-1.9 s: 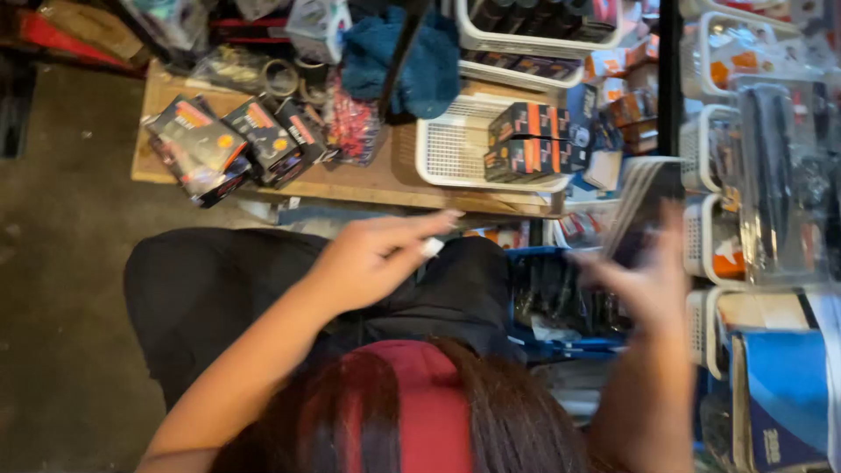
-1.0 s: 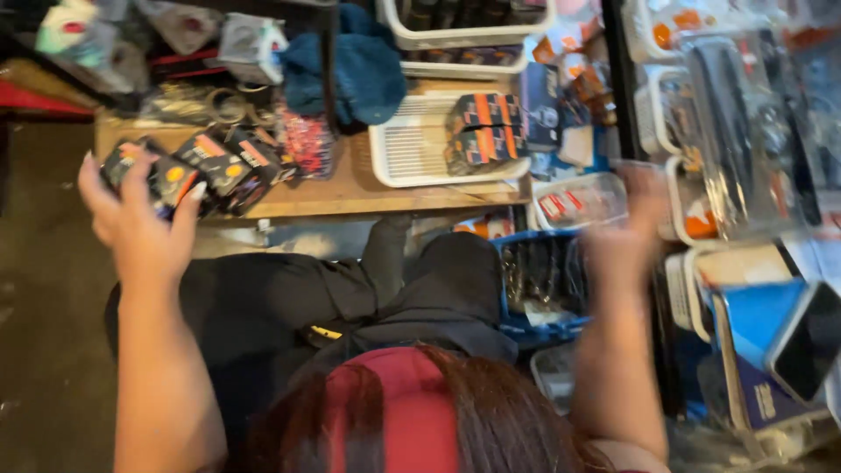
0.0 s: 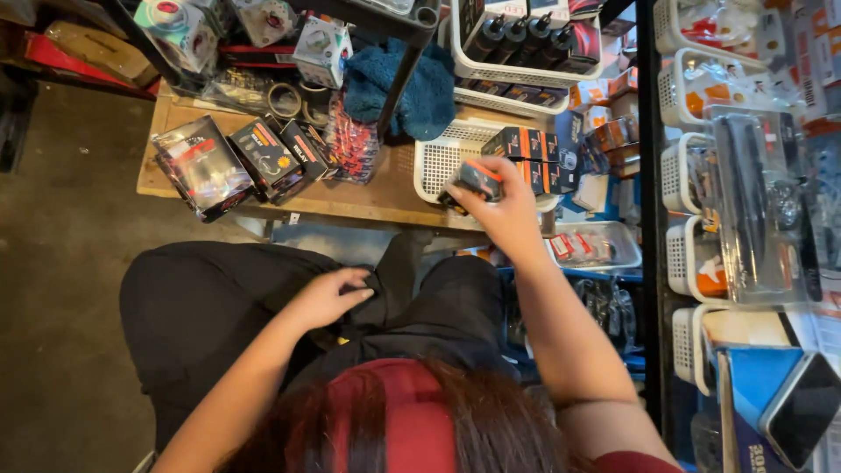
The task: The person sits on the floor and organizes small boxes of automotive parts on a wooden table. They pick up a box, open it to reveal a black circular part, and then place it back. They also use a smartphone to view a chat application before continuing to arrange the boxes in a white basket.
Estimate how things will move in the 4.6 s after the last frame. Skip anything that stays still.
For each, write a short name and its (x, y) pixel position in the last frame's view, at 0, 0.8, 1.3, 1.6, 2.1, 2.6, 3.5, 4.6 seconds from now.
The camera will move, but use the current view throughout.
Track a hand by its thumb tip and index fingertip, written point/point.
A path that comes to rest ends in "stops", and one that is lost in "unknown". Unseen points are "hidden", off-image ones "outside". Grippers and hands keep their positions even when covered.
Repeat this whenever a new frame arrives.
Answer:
black and red horn box: (201, 163) (201, 163) (201, 163) (197, 157) (416, 305) (451, 169) (442, 166) (425, 143)
left hand: (368, 298)/(366, 278) (359, 281)/(360, 276) (248, 174)/(175, 112) (234, 193)/(153, 113) (414, 335)/(438, 266) (355, 314)/(357, 281) (350, 299)/(353, 286) (346, 289)/(353, 283)
right hand: (444, 195)/(466, 164) (477, 139)/(485, 121) (472, 134)/(482, 113) (461, 122)/(486, 96) (418, 285)/(375, 211) (478, 182)/(444, 162) (441, 194)/(428, 131) (421, 170)/(407, 111)

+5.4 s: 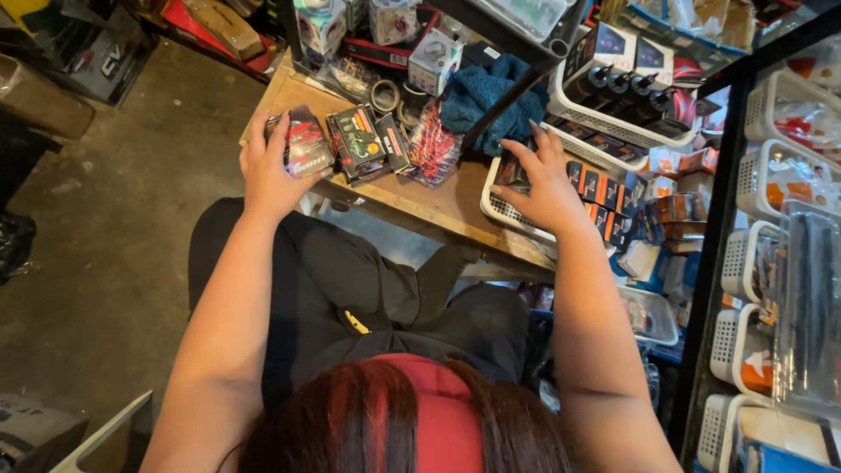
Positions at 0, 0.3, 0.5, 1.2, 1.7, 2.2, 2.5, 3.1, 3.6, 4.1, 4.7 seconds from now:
black and red horn box: (514, 171) (535, 175) stops
black and red horn box: (302, 143) (269, 142) (350, 166) (489, 274) (491, 295) (531, 218) (517, 211) (529, 215) (539, 216) (602, 212) (477, 248)
left hand: (324, 178)/(287, 115) (293, 159)/(252, 114) (374, 219)/(349, 136) (480, 328)/(492, 233) (476, 343)/(507, 254) (441, 298)/(451, 218) (432, 291)/(443, 230) (378, 188)/(356, 122) (378, 190)/(355, 124) (377, 193)/(354, 123) (485, 291)/(518, 202)
right hand: (495, 194)/(502, 143) (601, 160)/(603, 126) (583, 187)/(561, 177) (535, 248)/(466, 244) (496, 273)/(492, 241) (521, 238)/(529, 204) (506, 234)/(522, 195) (496, 220)/(534, 200) (515, 229)/(543, 200) (642, 217)/(605, 219) (495, 237)/(460, 245)

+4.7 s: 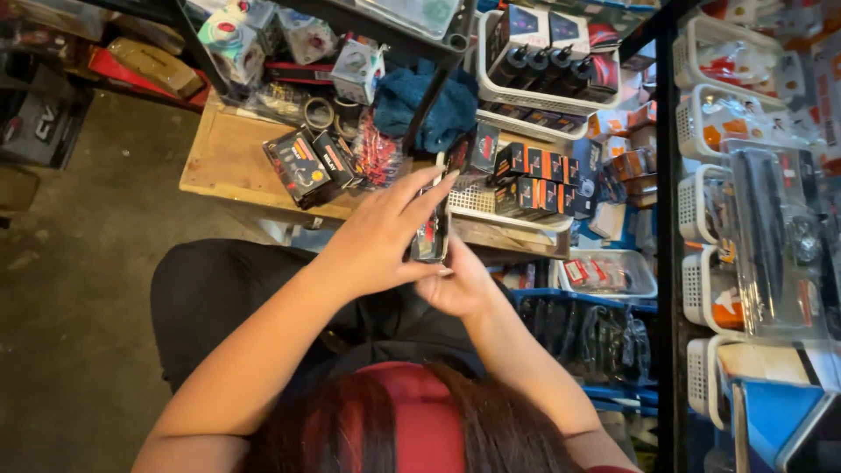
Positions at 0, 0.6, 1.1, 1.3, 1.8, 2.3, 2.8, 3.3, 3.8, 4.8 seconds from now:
black and red horn box: (431, 230) (412, 248) (455, 255) (448, 256) (508, 216) (508, 233) (533, 253) (521, 249) (489, 246) (461, 283)
black round horn with bracket: hidden hidden hidden hidden hidden hidden hidden (511, 263) (486, 242) (461, 281)
left hand: (444, 272)/(455, 176) (425, 300)/(403, 231) (458, 329)/(434, 275) (459, 320)/(422, 279) (443, 228)/(405, 244) (506, 297)/(531, 237) (490, 305)/(521, 287) (502, 307)/(511, 276) (475, 314)/(494, 250) (484, 329)/(482, 256)
right hand: (451, 214)/(418, 230) (447, 239)/(419, 260) (496, 228)/(469, 222) (481, 219)/(443, 221) (522, 197)/(481, 230) (552, 232)/(511, 196) (541, 227)/(503, 199) (538, 221)/(499, 197) (531, 220)/(490, 199) (493, 208)/(451, 207)

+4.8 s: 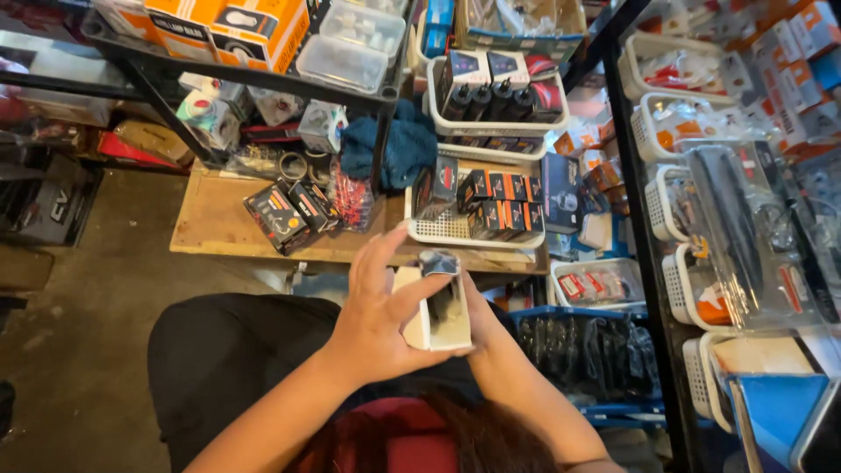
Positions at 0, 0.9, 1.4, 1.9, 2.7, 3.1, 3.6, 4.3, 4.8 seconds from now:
black and red horn box: (442, 302) (445, 296) (451, 271) (443, 279) (501, 247) (510, 237) (507, 239) (476, 226) (479, 230)
black round horn with bracket: (442, 300) (444, 295) hidden hidden (425, 239) (465, 306) (454, 286) (379, 228) (388, 236)
left hand: (462, 343)/(445, 272) (464, 339)/(444, 264) (419, 270)/(417, 253) (423, 277)/(427, 274) (393, 261)/(405, 251) (435, 337)/(434, 346) (422, 327)/(436, 326) (354, 255)/(370, 239) (330, 244)/(354, 223)
right hand: (468, 228)/(431, 232) (472, 233)/(439, 240) (483, 238)/(460, 236) (479, 250)/(454, 248) (550, 234)/(496, 214) (568, 242)/(512, 226) (556, 246)/(504, 231) (522, 237)/(492, 223) (522, 238)/(504, 225)

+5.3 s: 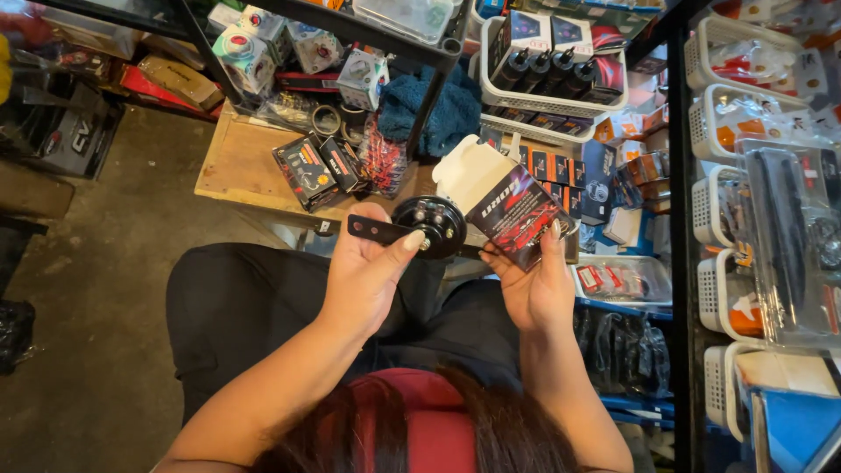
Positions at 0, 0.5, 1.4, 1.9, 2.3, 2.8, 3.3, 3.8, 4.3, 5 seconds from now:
black and red horn box: (513, 214) (513, 223) (512, 224) (514, 273) (513, 291) (482, 271) (471, 271) (478, 258) (480, 266) (554, 247)
black round horn with bracket: (428, 227) (443, 256) (444, 275) (469, 275) (467, 279) (435, 277) (424, 278) (443, 252) (449, 253) hidden
left hand: (414, 239)/(386, 218) (447, 297)/(462, 304) (419, 319)/(463, 336) (463, 305)/(460, 263) (463, 290)/(451, 250) (442, 248)/(423, 252) (443, 255)/(418, 252) (444, 264)/(447, 244) (432, 269)/(425, 263) (344, 201)/(311, 145)
right hand: (562, 226)/(533, 220) (551, 243)/(528, 219) (554, 238)/(530, 214) (547, 239)/(519, 233) (512, 235)/(465, 237) (513, 246)/(486, 249) (512, 242)/(485, 248) (519, 240)/(487, 252) (526, 248)/(494, 260) (543, 240)/(516, 227)

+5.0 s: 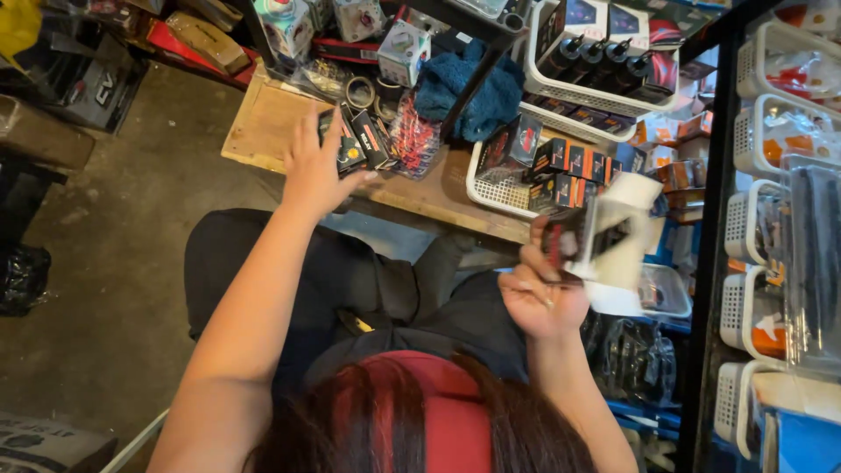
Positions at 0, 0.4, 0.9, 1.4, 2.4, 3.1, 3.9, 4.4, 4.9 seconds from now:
black and red horn box: (585, 243) (597, 247) (468, 238) (453, 275) (484, 291) (470, 278) (590, 164) (525, 152) (524, 151)
left hand: (367, 174)/(338, 111) (366, 167)/(340, 112) (493, 303)/(467, 168) (476, 261)/(486, 218) (504, 320)/(541, 249) (485, 336)/(520, 242) (499, 211)/(528, 168) (482, 221)/(510, 166) (407, 178)/(429, 161)
right hand: (574, 235)/(547, 218) (587, 225)/(560, 211) (508, 244)/(470, 239) (483, 260)/(440, 269) (512, 267)/(471, 265) (485, 320)/(477, 263) (555, 192)/(639, 134) (510, 188)/(533, 120) (498, 182)/(537, 110)

